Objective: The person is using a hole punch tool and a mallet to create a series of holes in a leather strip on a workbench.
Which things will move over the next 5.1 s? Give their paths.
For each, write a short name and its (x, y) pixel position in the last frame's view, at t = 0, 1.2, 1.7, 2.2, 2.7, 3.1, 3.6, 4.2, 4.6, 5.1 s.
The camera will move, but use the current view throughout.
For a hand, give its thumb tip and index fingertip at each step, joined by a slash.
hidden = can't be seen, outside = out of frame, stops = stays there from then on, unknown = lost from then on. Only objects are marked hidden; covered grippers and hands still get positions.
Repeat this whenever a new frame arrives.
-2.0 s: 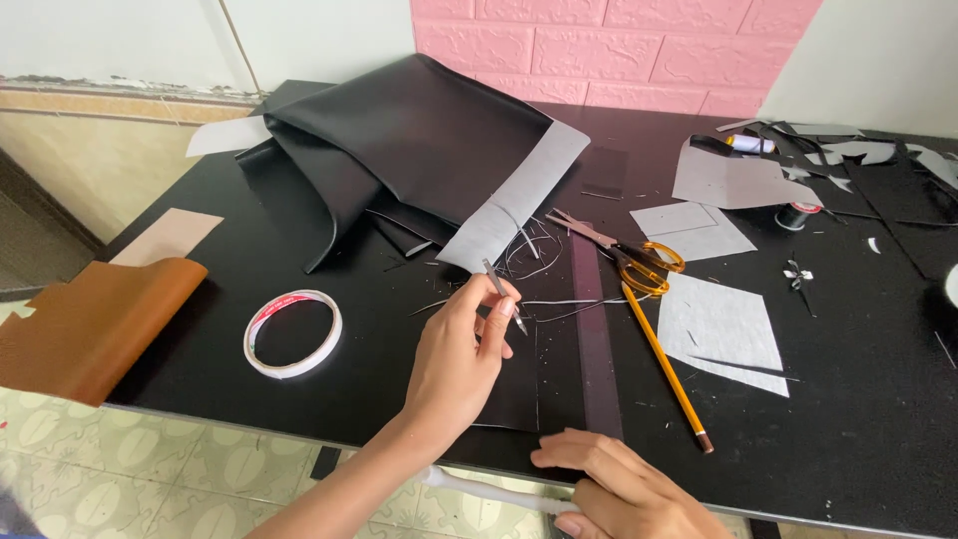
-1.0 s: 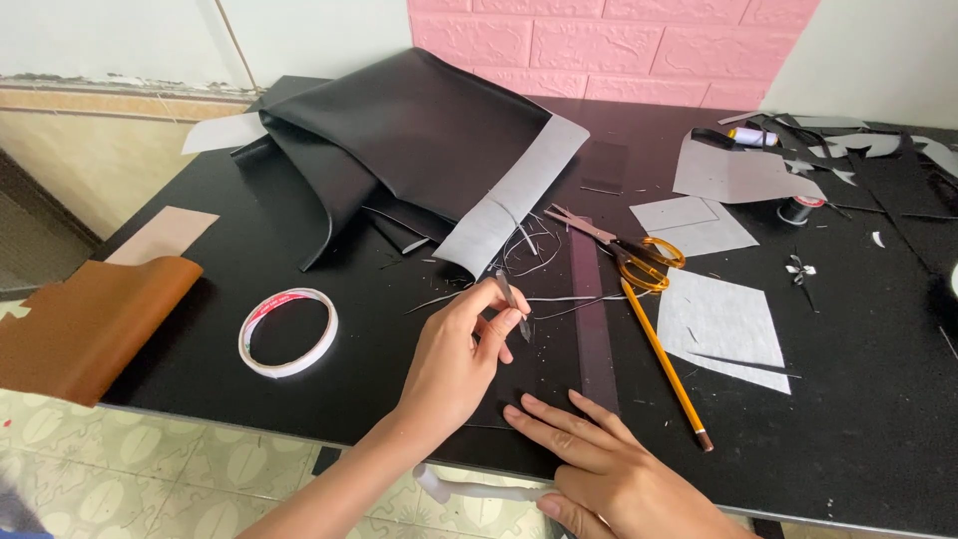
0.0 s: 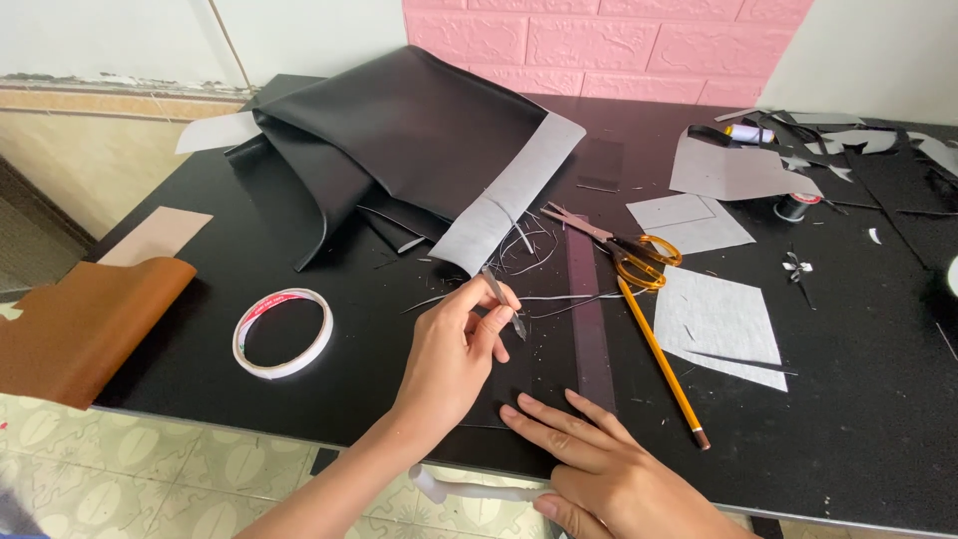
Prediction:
metal pronged hole punch: (504, 304) (517, 309) (515, 304) (524, 294) (533, 303) stops
white mallet: (482, 490) (481, 491) (481, 490) (604, 336) (595, 266) (625, 241) (638, 252) (668, 222) (631, 284) (693, 215)
left hand: (506, 304)/(514, 317) (512, 316)/(521, 329) (513, 310)/(521, 321) (500, 320)/(513, 325) (519, 313)/(525, 333) (528, 314)/(537, 325) stops
right hand: (533, 502)/(572, 506) (534, 502)/(573, 508) (532, 503)/(572, 509) (717, 380)/(669, 363) (689, 323)/(716, 391) (727, 318)/(730, 402) (746, 312)/(758, 395) (764, 308)/(780, 403) (723, 332)/(769, 409) (779, 313)/(792, 406)

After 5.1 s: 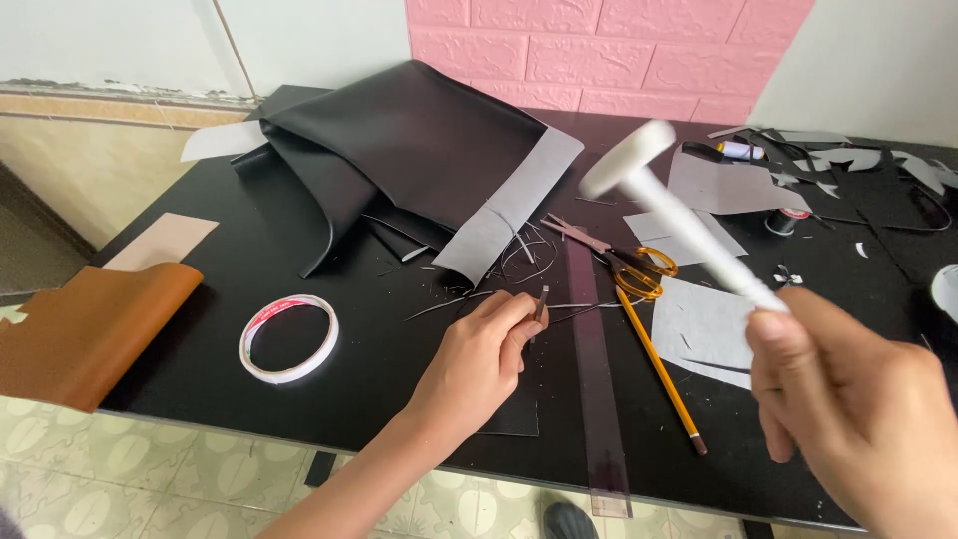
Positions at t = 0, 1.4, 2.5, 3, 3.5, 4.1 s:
white mallet: (689, 228) (612, 311) (629, 283) (638, 276) (702, 221) (629, 269)
right hand: (769, 320)/(782, 408) (705, 361)/(731, 403) (725, 348)/(747, 406) (738, 346)/(759, 419) (802, 303)/(797, 422) (732, 350)/(733, 374)

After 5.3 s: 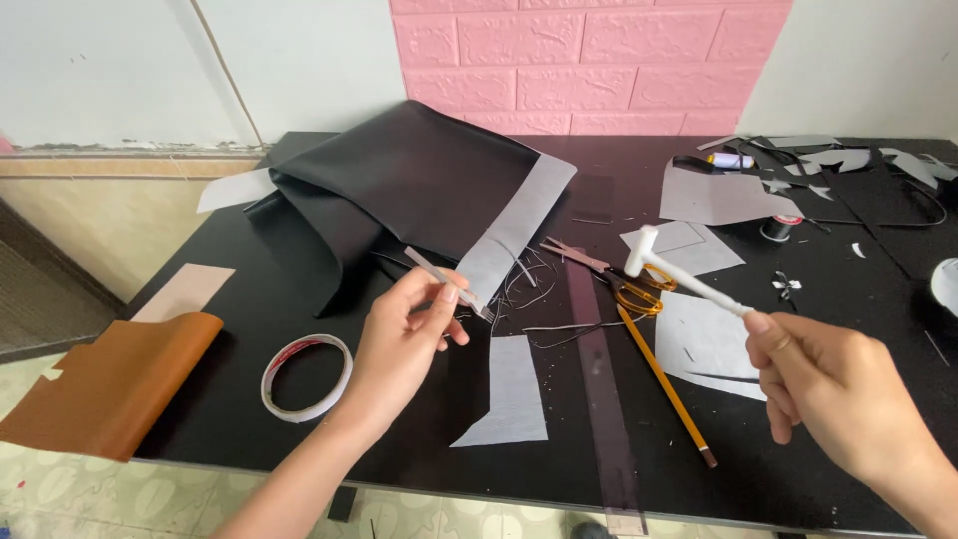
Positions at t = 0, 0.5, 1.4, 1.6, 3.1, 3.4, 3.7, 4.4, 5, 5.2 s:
metal pronged hole punch: (451, 284) (475, 325) (496, 341) (495, 343) (513, 335) stops
white mallet: (689, 281) (657, 284) (639, 304) (638, 303) (632, 265) (601, 288) (588, 293) (606, 283) (596, 289) (625, 257)
small folded black leather piece with grey backing: (488, 392) (471, 408) (499, 423) stops
left hand: (452, 288)/(468, 293) (476, 330)/(489, 334) (499, 353)/(507, 360) (496, 350)/(504, 360) (503, 351)/(517, 361) stops
right hand: (753, 317)/(768, 386) (721, 315)/(747, 390) (707, 332)/(735, 400) (706, 330)/(738, 400) (716, 333)/(721, 398) (689, 344)/(711, 412) (678, 351)/(701, 410) (695, 341)/(715, 407) (682, 352)/(712, 412) (712, 327)/(741, 411)

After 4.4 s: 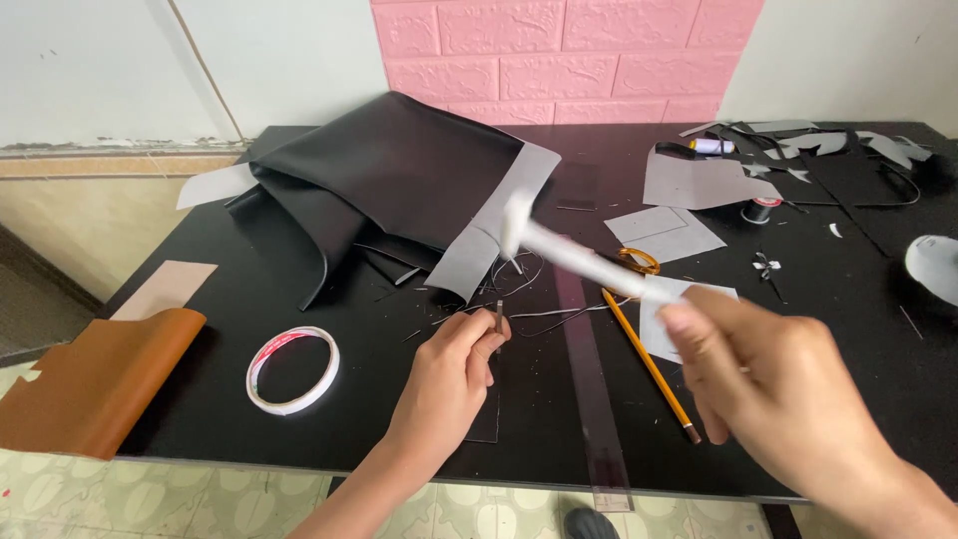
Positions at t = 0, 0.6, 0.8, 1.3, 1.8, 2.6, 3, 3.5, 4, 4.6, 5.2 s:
metal pronged hole punch: (498, 325) (499, 325) (498, 325) (499, 325) (475, 315) (449, 288) (489, 317) (524, 351) (512, 342) (511, 341) (503, 337)
white mallet: (587, 265) (578, 272) (603, 237) (603, 240) (598, 281) (601, 292) stops
small folded black leather piece with grey backing: (484, 410) (484, 410) (484, 410) (484, 410) (477, 397) (497, 377) (495, 403) (501, 407) stops
left hand: (491, 338)/(505, 348) (492, 339)/(504, 347) (489, 338)/(503, 349) (491, 340)/(505, 346) (473, 319)/(484, 327) (446, 289)/(463, 283) (487, 319)/(507, 329) (517, 363)/(525, 373) (508, 353)/(517, 357) (507, 353)/(513, 355) (505, 344)/(509, 351)
right hand: (673, 318)/(695, 382) (662, 330)/(693, 388) (689, 303)/(719, 384) (694, 307)/(720, 389) (687, 311)/(710, 386) (660, 311)/(640, 364) (665, 307)/(645, 360) stops

